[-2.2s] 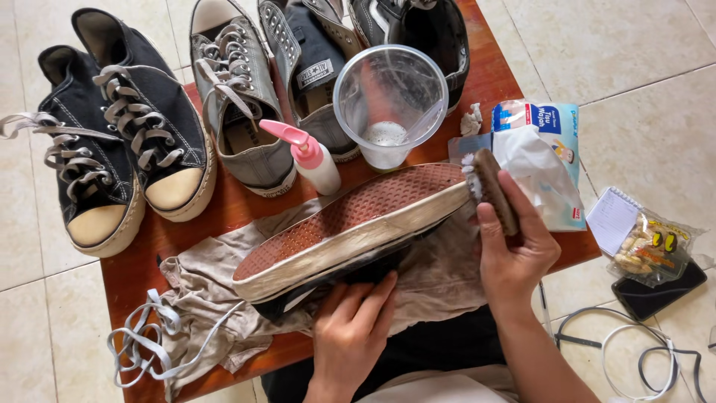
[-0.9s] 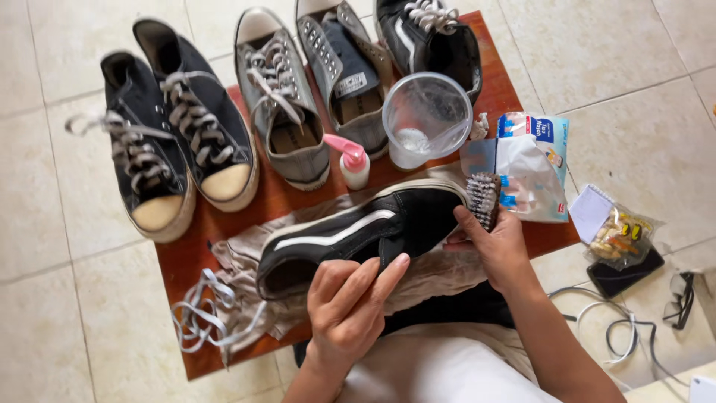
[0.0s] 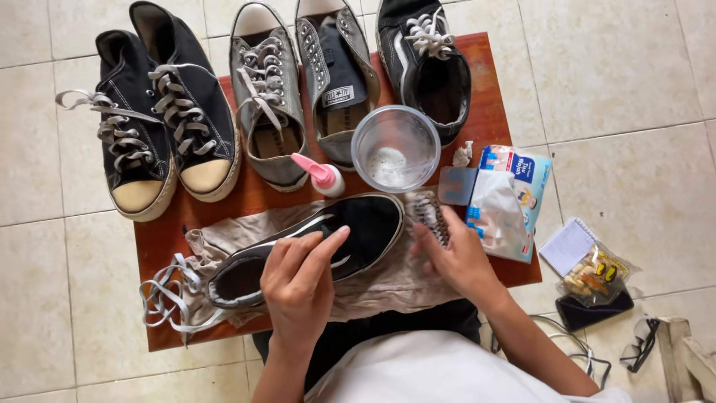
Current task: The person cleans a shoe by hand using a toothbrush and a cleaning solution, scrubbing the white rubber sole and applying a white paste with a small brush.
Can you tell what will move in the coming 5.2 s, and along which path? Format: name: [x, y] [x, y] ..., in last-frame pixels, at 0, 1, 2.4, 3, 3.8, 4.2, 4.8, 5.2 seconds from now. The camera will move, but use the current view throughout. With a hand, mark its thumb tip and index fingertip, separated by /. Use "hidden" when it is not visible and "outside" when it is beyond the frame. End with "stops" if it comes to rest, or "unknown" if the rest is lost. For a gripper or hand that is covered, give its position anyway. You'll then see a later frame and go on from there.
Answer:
clear plastic toothbrush: hidden hidden [453, 177] [444, 249] [430, 264] [431, 274] [428, 268] [432, 259]
left hand: [314, 240]/[343, 228] [345, 233]/[329, 206] [400, 256]/[376, 186] [380, 259]/[381, 202] [388, 277]/[386, 202] [383, 293]/[391, 217] [380, 273]/[398, 237] [382, 267]/[398, 232]
right hand: [415, 227]/[419, 226] [448, 188]/[458, 160] [493, 201]/[523, 205] [473, 294]/[480, 277] [439, 295]/[428, 257] [447, 299]/[435, 274] [433, 293]/[425, 261] [437, 281]/[432, 249]

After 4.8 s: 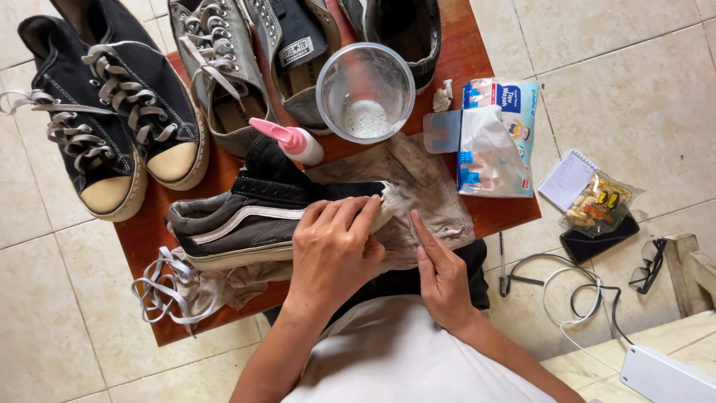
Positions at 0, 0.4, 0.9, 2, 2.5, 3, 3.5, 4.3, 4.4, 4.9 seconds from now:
left hand: [366, 239]/[378, 199] [367, 233]/[377, 193] [360, 234]/[369, 200] [360, 225]/[362, 200] [360, 226]/[363, 202] [357, 229]/[358, 206] [356, 230]/[355, 208] [365, 228]/[364, 201] stops
right hand: [425, 250]/[412, 220] [427, 237]/[417, 206] [416, 252]/[413, 225] [419, 243]/[420, 217] [420, 249]/[417, 224] [424, 236]/[426, 212] [421, 232]/[423, 211] [411, 243]/[410, 223] [418, 232]/[419, 213] [418, 231]/[418, 212]

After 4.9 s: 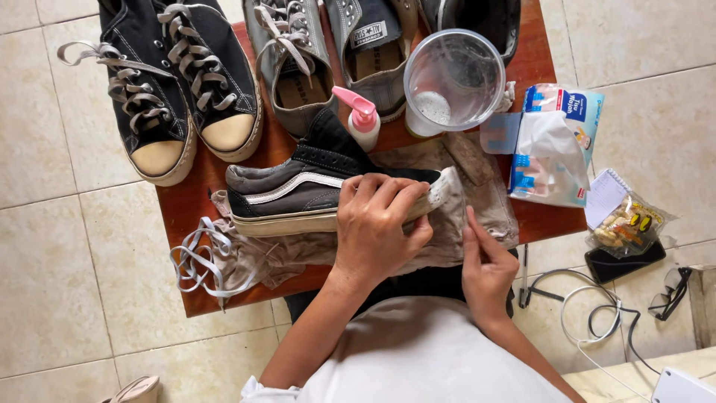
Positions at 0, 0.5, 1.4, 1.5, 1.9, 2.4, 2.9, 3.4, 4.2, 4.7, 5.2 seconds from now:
black sneaker with white side stripe, no laces: [338, 190] [337, 190] [337, 190] [338, 190] [337, 190] [336, 197] [330, 226] [323, 213] stops
clear plastic toothbrush: [467, 215] [467, 219] [470, 214] [470, 224] [470, 216] [473, 215] [458, 215] [453, 226] [458, 220] [458, 217] [455, 215]
left hand: [420, 216]/[426, 187] [420, 217]/[427, 187] [421, 214]/[427, 185] [421, 214]/[427, 187] [420, 213]/[424, 186] [418, 216]/[405, 188] [413, 229]/[401, 201] [407, 220]/[395, 187] stops
right hand: [468, 227]/[471, 208] [466, 234]/[471, 215] [467, 228]/[472, 209] [467, 238]/[474, 218] [468, 232]/[467, 213] [471, 235]/[476, 216] [458, 231]/[462, 212] [452, 247]/[456, 229] [455, 240]/[458, 219] [455, 232]/[456, 215] [453, 233]/[457, 214]

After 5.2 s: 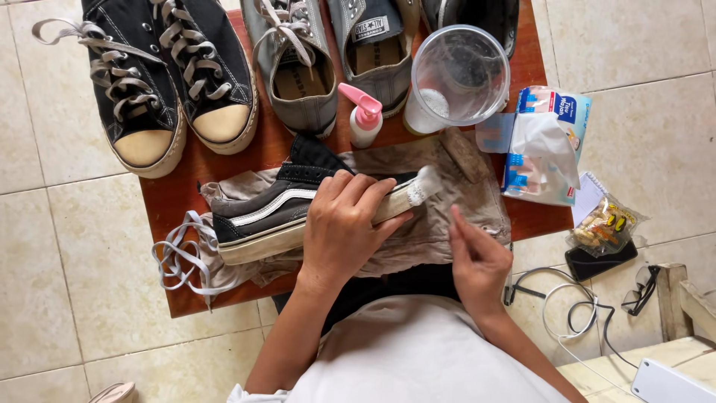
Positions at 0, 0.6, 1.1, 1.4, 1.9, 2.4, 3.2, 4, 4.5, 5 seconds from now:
right hand: [450, 230]/[454, 211] [454, 225]/[455, 208] [451, 230]/[451, 212] [454, 228]/[456, 210] [445, 241]/[445, 223] [447, 242]/[447, 223] [454, 228]/[456, 208] [453, 225]/[454, 207] [446, 238]/[446, 221] [444, 240]/[446, 223]

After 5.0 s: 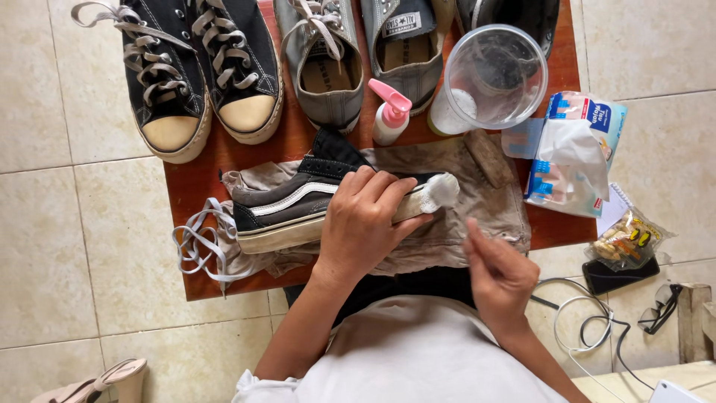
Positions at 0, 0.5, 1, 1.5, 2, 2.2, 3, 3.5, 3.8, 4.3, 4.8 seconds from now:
clear plastic toothbrush: [468, 226] [479, 210] [467, 222] [458, 228] [478, 215] [472, 218] [449, 229] [469, 218] [467, 217] [471, 215] [464, 211]
left hand: [427, 214]/[415, 182] [426, 216]/[414, 182] [411, 224]/[404, 182] [415, 215]/[397, 176] [416, 218]/[398, 179] [415, 216]/[397, 177] [407, 214]/[398, 177] [413, 216]/[395, 177] [415, 217]/[396, 178] [405, 219]/[399, 179] [403, 219]/[396, 177]
right hand: [464, 243]/[468, 225] [475, 228]/[481, 209] [463, 239]/[467, 222] [457, 245]/[464, 225] [472, 235]/[483, 214] [469, 233]/[477, 214] [448, 246]/[451, 228] [465, 239]/[475, 218] [463, 238]/[472, 218] [469, 233]/[471, 215] [467, 228]/[468, 210]

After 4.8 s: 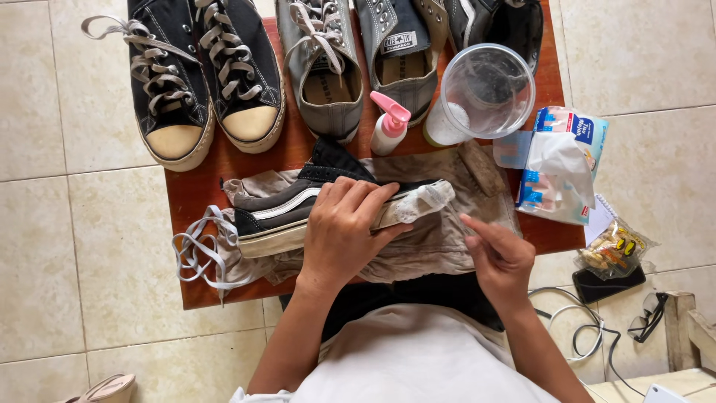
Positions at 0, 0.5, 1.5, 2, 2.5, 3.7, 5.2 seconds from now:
clear plastic toothbrush: [460, 219] [453, 204] [479, 184] [488, 190] [475, 189] [458, 196] [437, 236]
left hand: [403, 226]/[397, 186] [404, 228]/[394, 187] [405, 231]/[391, 198] [405, 230]/[392, 200] [402, 229]/[391, 196] [383, 230]/[381, 194] [392, 226]/[380, 193]
right hand: [463, 236]/[464, 219] [453, 192]/[460, 198] [474, 171]/[492, 188] [491, 167]/[507, 191] [480, 170]/[490, 186] [465, 176]/[477, 197] [438, 263]/[441, 230]

